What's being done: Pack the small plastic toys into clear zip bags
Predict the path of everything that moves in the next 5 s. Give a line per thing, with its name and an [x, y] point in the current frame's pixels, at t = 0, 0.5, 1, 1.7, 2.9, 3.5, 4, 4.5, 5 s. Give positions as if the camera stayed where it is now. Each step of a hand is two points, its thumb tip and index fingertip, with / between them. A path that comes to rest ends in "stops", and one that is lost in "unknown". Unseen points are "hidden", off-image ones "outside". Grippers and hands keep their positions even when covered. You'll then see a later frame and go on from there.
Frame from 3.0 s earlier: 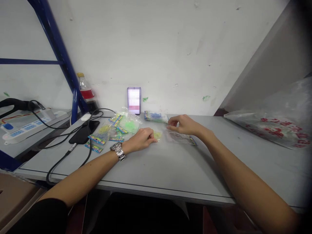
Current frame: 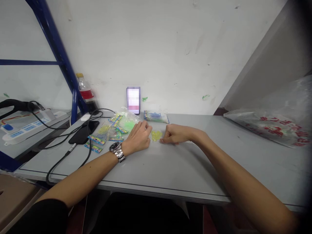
yellow plastic toy on clear backing: [156, 135] [154, 136] [158, 132] [168, 118] [158, 123] [153, 122] [152, 123] [160, 120] [157, 131]
left hand: [146, 137]/[149, 135] [149, 138]/[150, 140] [149, 137]/[150, 139] [150, 138]/[154, 138] [153, 128]/[154, 121] [153, 125]/[151, 128] [152, 125]/[150, 128] [152, 127]/[150, 131] [158, 129]/[154, 131]
right hand: [162, 142]/[176, 140] [159, 141]/[160, 142] [165, 129]/[164, 131] [169, 113]/[169, 115] [159, 115]/[161, 117] [154, 120]/[155, 124] [154, 123]/[153, 126] [171, 109]/[173, 112] [159, 115]/[161, 118]

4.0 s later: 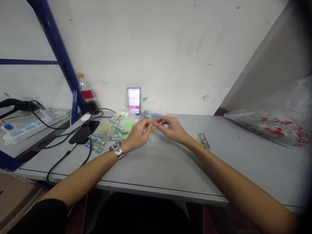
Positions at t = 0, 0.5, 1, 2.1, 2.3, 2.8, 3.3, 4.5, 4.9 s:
yellow plastic toy on clear backing: [153, 124] [160, 120] [157, 131] [159, 128] [160, 127] [162, 125] [158, 127] [160, 131] [160, 131]
left hand: [152, 125]/[151, 128] [152, 127]/[150, 131] [158, 129]/[154, 131] [154, 130]/[157, 131] [154, 130]/[158, 131] [153, 130]/[159, 126] [154, 129]/[155, 121] [156, 131]/[158, 123] [156, 128]/[159, 128]
right hand: [154, 123]/[154, 126] [171, 109]/[174, 112] [159, 115]/[161, 118] [164, 122]/[165, 126] [165, 122]/[167, 125] [167, 119]/[170, 123] [162, 122]/[163, 125] [164, 127]/[164, 130] [163, 127]/[164, 130]

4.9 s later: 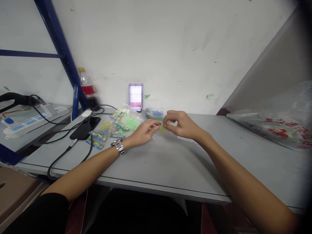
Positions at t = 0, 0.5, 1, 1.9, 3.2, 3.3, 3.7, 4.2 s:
yellow plastic toy on clear backing: [163, 129] [164, 129] [164, 129] [166, 128] [169, 120] [169, 120] [169, 119] [167, 125]
left hand: [159, 126]/[161, 126] [157, 126]/[157, 128] [157, 125]/[158, 128] [148, 131]/[151, 133] [150, 127]/[155, 126] [150, 127]/[154, 130] [156, 137]/[153, 136] [152, 132]/[151, 134]
right hand: [166, 125]/[166, 128] [166, 124]/[167, 128] [167, 124]/[168, 128] [169, 123]/[170, 127] [174, 118]/[173, 122] [174, 117]/[173, 121] [174, 117]/[173, 121] [172, 122]/[172, 125]

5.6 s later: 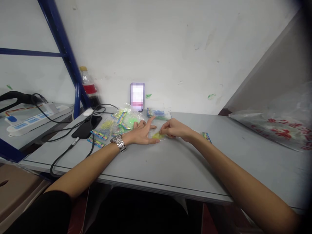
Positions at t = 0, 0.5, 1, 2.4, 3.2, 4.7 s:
left hand: [161, 142]/[157, 116] [161, 143]/[157, 117] [161, 143]/[156, 115] [161, 142]/[161, 125] [160, 141]/[164, 127] [161, 142]/[155, 114]
right hand: [162, 134]/[167, 136] [164, 133]/[165, 135] [159, 134]/[158, 136] [171, 130]/[167, 128] [174, 122]/[174, 121] [163, 125]/[157, 122]

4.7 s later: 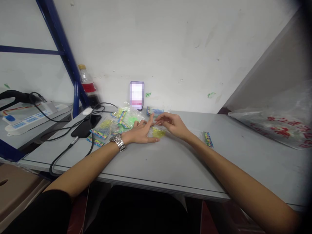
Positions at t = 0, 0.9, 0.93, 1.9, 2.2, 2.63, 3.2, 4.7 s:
yellow plastic toy on clear backing: [158, 133] [161, 122] [160, 121] [154, 121] [154, 120] [154, 120] [154, 121] [153, 124]
left hand: [161, 141]/[155, 113] [153, 120]/[148, 108] [152, 119]/[148, 110] [147, 117]/[149, 115] [147, 117]/[148, 116] [147, 117]/[148, 116] [147, 114]/[148, 117] [155, 121]/[153, 123]
right hand: [163, 123]/[157, 121] [163, 117]/[168, 117] [163, 117]/[168, 116] [161, 120]/[165, 118] [163, 120]/[165, 118] [164, 120]/[165, 118] [165, 119]/[165, 119] [157, 124]/[160, 122]

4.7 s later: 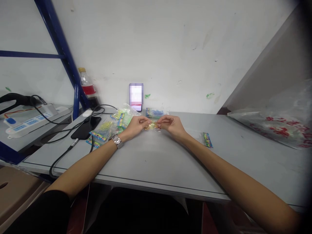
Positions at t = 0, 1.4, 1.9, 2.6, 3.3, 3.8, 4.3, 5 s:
yellow plastic toy on clear backing: [153, 125] [153, 121] [154, 121] [164, 115] [160, 117] stops
left hand: [154, 122]/[152, 124] [154, 120]/[149, 123] [154, 122]/[150, 124] [152, 127]/[153, 128] [157, 136]/[156, 137] [156, 134]/[152, 134] [161, 140]/[156, 142] [159, 136]/[157, 137]
right hand: [156, 125]/[159, 123] [156, 123]/[158, 123] [156, 122]/[159, 124] [166, 114]/[170, 118] [163, 116]/[164, 120] [162, 117]/[162, 119] [166, 115]/[165, 117] [165, 115]/[166, 118]

